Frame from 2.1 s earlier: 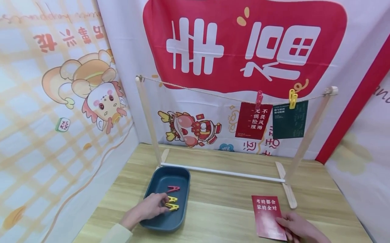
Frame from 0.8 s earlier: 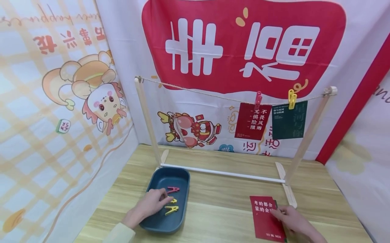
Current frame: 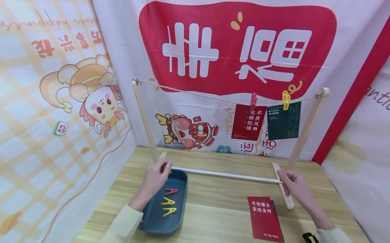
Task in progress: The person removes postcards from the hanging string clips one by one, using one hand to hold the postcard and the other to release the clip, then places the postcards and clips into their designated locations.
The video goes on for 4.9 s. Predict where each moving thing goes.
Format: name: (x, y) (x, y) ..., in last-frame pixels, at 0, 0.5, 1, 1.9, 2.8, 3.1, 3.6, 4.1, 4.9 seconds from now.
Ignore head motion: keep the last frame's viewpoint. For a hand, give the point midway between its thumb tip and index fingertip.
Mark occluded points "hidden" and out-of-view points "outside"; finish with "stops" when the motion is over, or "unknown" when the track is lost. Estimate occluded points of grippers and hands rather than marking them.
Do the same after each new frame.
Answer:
left hand: (169, 165) (179, 150) (201, 134) (234, 106) (253, 91) (254, 96) (257, 100) (256, 98) (256, 92)
right hand: (276, 177) (273, 167) (261, 157) (261, 134) (251, 130) (249, 131) stops

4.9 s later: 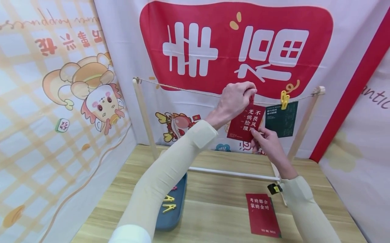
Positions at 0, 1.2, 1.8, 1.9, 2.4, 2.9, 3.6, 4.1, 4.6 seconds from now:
red postcard with two columns of text: (246, 123) (247, 145) (253, 156) (253, 157) (251, 166) (251, 184) (254, 200) (260, 210) (264, 212)
red clothespin: (252, 99) (220, 106) (206, 130) (205, 134) (191, 153) (182, 175) (171, 203) (170, 210) (171, 216)
left hand: (253, 91) (226, 110) (204, 132) (201, 135) (187, 156) (178, 176) (168, 204) (169, 213) (167, 219)
right hand: (248, 131) (251, 155) (256, 163) (256, 165) (255, 174) (256, 194) (259, 206) (264, 214) (267, 216)

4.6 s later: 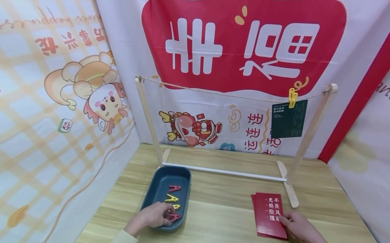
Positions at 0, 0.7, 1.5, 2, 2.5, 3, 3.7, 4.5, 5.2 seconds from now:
left hand: (170, 220) (167, 211) (179, 184) (181, 180) (185, 169) (194, 152) (227, 123) (263, 104) (279, 99)
right hand: (273, 219) (276, 221) (274, 212) (273, 192) (300, 160) (309, 143) (307, 133) (296, 127) (289, 126)

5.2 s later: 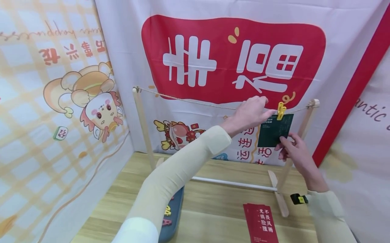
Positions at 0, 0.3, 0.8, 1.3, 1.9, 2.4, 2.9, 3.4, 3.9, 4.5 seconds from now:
dark green postcard: (275, 131) (275, 131) (274, 132) (273, 133) (275, 133) (277, 132) (280, 135) (279, 144) (275, 159) (276, 184)
yellow clothespin: (281, 111) (281, 111) (284, 110) (286, 109) (286, 112) (290, 103) (285, 93) (269, 99) (246, 119) (226, 138)
left hand: (268, 111) (276, 109) (284, 110) (288, 112) (291, 106) (292, 99) (288, 94) (269, 102) (241, 121) (219, 140)
right hand: (278, 135) (277, 136) (276, 137) (274, 137) (276, 138) (279, 138) (283, 141) (283, 153) (281, 169) (281, 189)

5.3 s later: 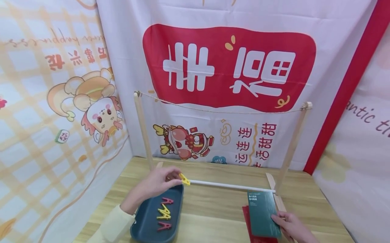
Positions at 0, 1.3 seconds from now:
dark green postcard: (264, 214) (262, 229)
yellow clothespin: (185, 180) (165, 229)
left hand: (180, 179) (162, 228)
right hand: (270, 220) (265, 234)

